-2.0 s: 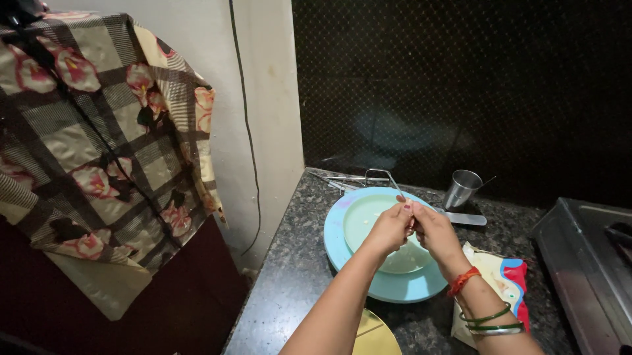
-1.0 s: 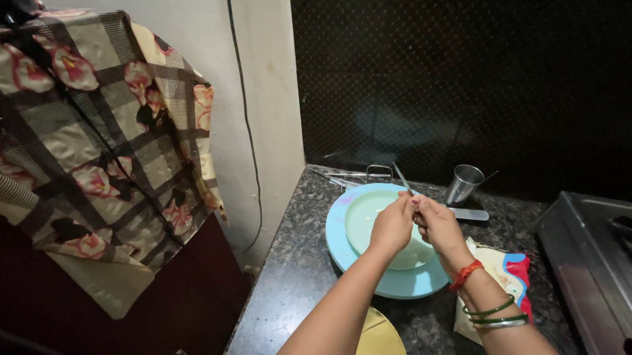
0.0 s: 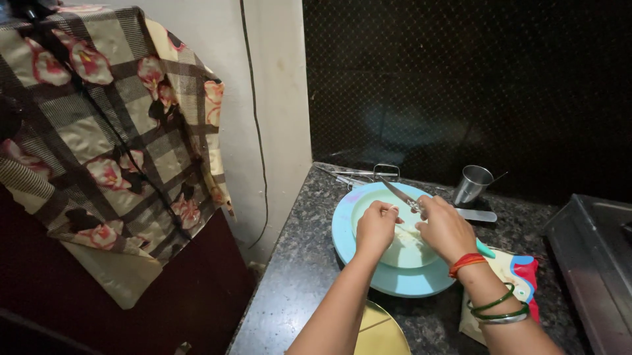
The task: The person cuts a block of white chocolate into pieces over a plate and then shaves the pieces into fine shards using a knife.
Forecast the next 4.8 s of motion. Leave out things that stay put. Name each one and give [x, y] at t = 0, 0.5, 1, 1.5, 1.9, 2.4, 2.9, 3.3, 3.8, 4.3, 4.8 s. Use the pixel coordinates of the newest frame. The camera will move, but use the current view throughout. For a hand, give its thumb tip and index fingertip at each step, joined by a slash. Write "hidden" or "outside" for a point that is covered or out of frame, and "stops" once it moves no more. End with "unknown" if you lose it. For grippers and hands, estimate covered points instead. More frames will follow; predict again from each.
knife with green handle: [407, 200] [413, 195] [406, 192] [413, 196] [411, 197] [411, 193] [413, 192] [419, 191] [418, 192] [417, 194] [422, 196]
small piece of white chocolate: [393, 211] [406, 209] [408, 199] [413, 206] [415, 208] [417, 205] [417, 205] [422, 204] [424, 206] stops
left hand: [395, 208]/[393, 212] [406, 211]/[405, 209] [406, 194]/[411, 215] [413, 205]/[409, 218] [417, 207]/[416, 210] [419, 204]/[417, 212] [421, 203]/[420, 215] [425, 203]/[426, 209] [427, 204]/[428, 214] stops
right hand: [417, 225]/[421, 205] [416, 206]/[424, 200] [409, 206]/[413, 190] [424, 208]/[411, 203] [423, 207]/[408, 213] [427, 203]/[408, 199] [429, 200]/[411, 195] [432, 200]/[414, 203] [436, 200]/[414, 199] [435, 202]/[416, 211] [439, 201]/[420, 212]

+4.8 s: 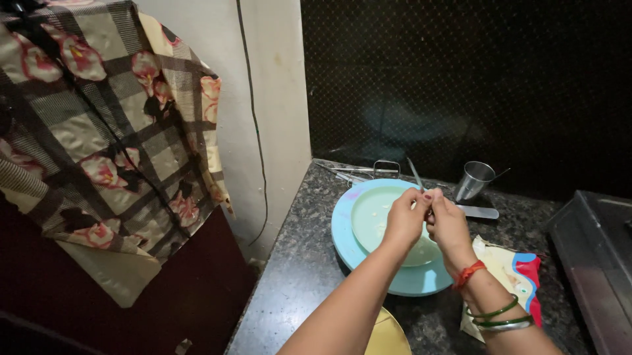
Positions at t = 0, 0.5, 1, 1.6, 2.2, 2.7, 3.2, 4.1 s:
knife with green handle: [421, 186] [416, 187] [414, 189] [413, 188] [411, 185] [413, 183] [408, 184] [407, 192]
small piece of white chocolate: [426, 196] [420, 199] [415, 206] [415, 203] [412, 202] [414, 199] [411, 199] [409, 202]
left hand: [428, 194]/[424, 207] [421, 196]/[417, 203] [413, 202]/[417, 212] [412, 199]/[414, 211] [407, 198]/[411, 209] [413, 194]/[412, 207] [408, 195]/[409, 203] [400, 202]/[400, 203]
right hand: [438, 192]/[419, 202] [427, 194]/[415, 204] [425, 197]/[420, 191] [421, 193]/[418, 185] [416, 194]/[415, 183] [418, 190]/[415, 180] [414, 192]/[410, 185] [414, 192]/[411, 200]

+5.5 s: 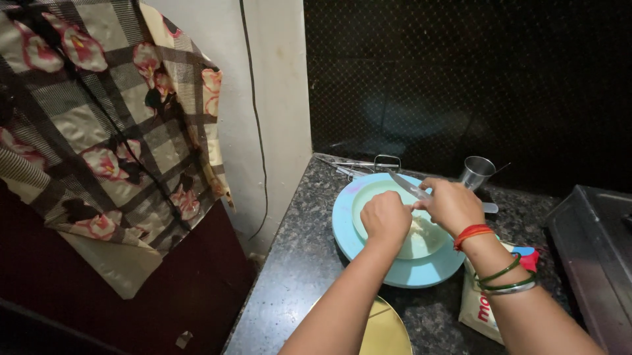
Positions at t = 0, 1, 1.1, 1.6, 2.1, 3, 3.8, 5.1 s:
knife with green handle: [417, 191] [413, 182] [413, 179] [411, 176] [411, 181] [416, 181] [420, 180] [418, 189]
left hand: [408, 207]/[397, 210] [402, 189]/[410, 191] [405, 187]/[410, 191] [413, 185]/[420, 193] [416, 193]/[424, 197] [421, 196]/[425, 193] [428, 196]/[434, 198] [416, 197]/[420, 198]
right hand: [413, 206]/[422, 188] [412, 192]/[414, 175] [415, 192]/[411, 177] [424, 186]/[410, 181] [424, 189]/[411, 187] [431, 192]/[414, 186] [434, 191]/[421, 182] [425, 194]/[407, 193]

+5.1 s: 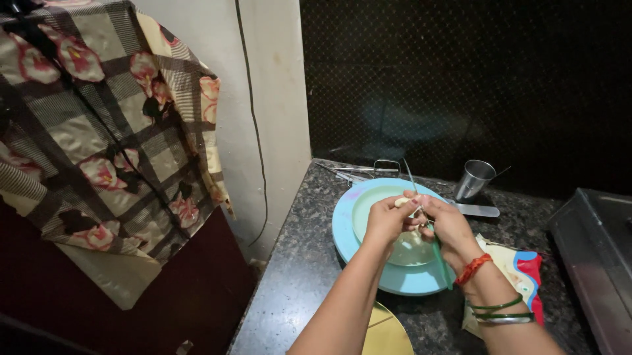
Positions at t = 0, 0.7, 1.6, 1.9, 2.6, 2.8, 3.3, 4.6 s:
small piece of white chocolate: [403, 201] [395, 206] [423, 205] [421, 208] [416, 209] [416, 207] [414, 205] [418, 202]
left hand: [415, 201]/[419, 202] [405, 211]/[397, 194] [415, 207]/[419, 208] [419, 209]/[420, 219] [411, 194]/[417, 215] [410, 191]/[417, 212] [409, 195]/[415, 213] [413, 183]/[421, 205]
right hand: [424, 198]/[406, 197] [428, 198]/[419, 201] [429, 204]/[426, 189] [426, 205]/[430, 186] [428, 200]/[422, 186] [427, 197]/[422, 184] [424, 196]/[418, 182] [429, 190]/[411, 191]

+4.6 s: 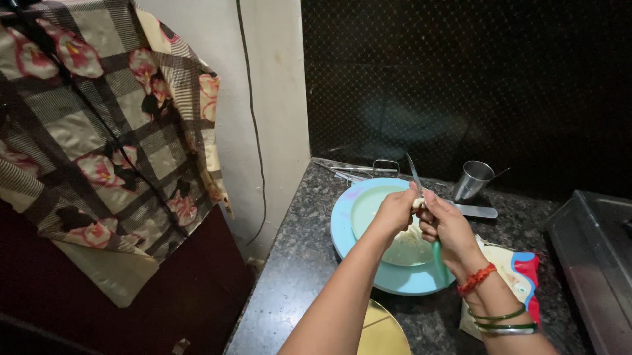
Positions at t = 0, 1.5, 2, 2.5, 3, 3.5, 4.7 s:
knife with green handle: [420, 187] [413, 191] [420, 197] [419, 201] [415, 195] [416, 185] [417, 187]
small piece of white chocolate: [419, 203] [396, 199] [391, 207] [401, 208] [417, 207] stops
left hand: [414, 184]/[422, 206] [384, 188]/[391, 202] [388, 194]/[384, 204] [400, 198]/[400, 210] [413, 205]/[416, 204] [416, 205]/[416, 206] [413, 201]/[414, 199]
right hand: [430, 191]/[412, 192] [414, 200]/[412, 189] [417, 219]/[418, 200] [412, 216]/[412, 215] [425, 196]/[416, 210] [424, 196]/[415, 190] [424, 197]/[422, 184]

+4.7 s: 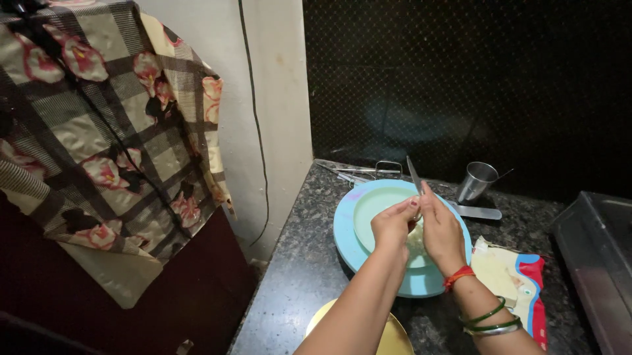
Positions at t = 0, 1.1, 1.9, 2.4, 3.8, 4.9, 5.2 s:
small piece of white chocolate: [418, 205] [419, 201] [414, 204] [414, 202] [407, 198] [411, 214] [408, 208]
left hand: [415, 201]/[417, 200] [418, 202]/[418, 198] [413, 202]/[413, 203] [412, 201]/[412, 197] [406, 202]/[405, 197] [411, 208]/[415, 210] [413, 214]/[407, 205]
right hand: [426, 197]/[425, 184] [429, 199]/[423, 191] [421, 199]/[417, 194] [422, 198]/[414, 191] [415, 195]/[411, 192] [427, 211]/[422, 199] [422, 207]/[427, 208]

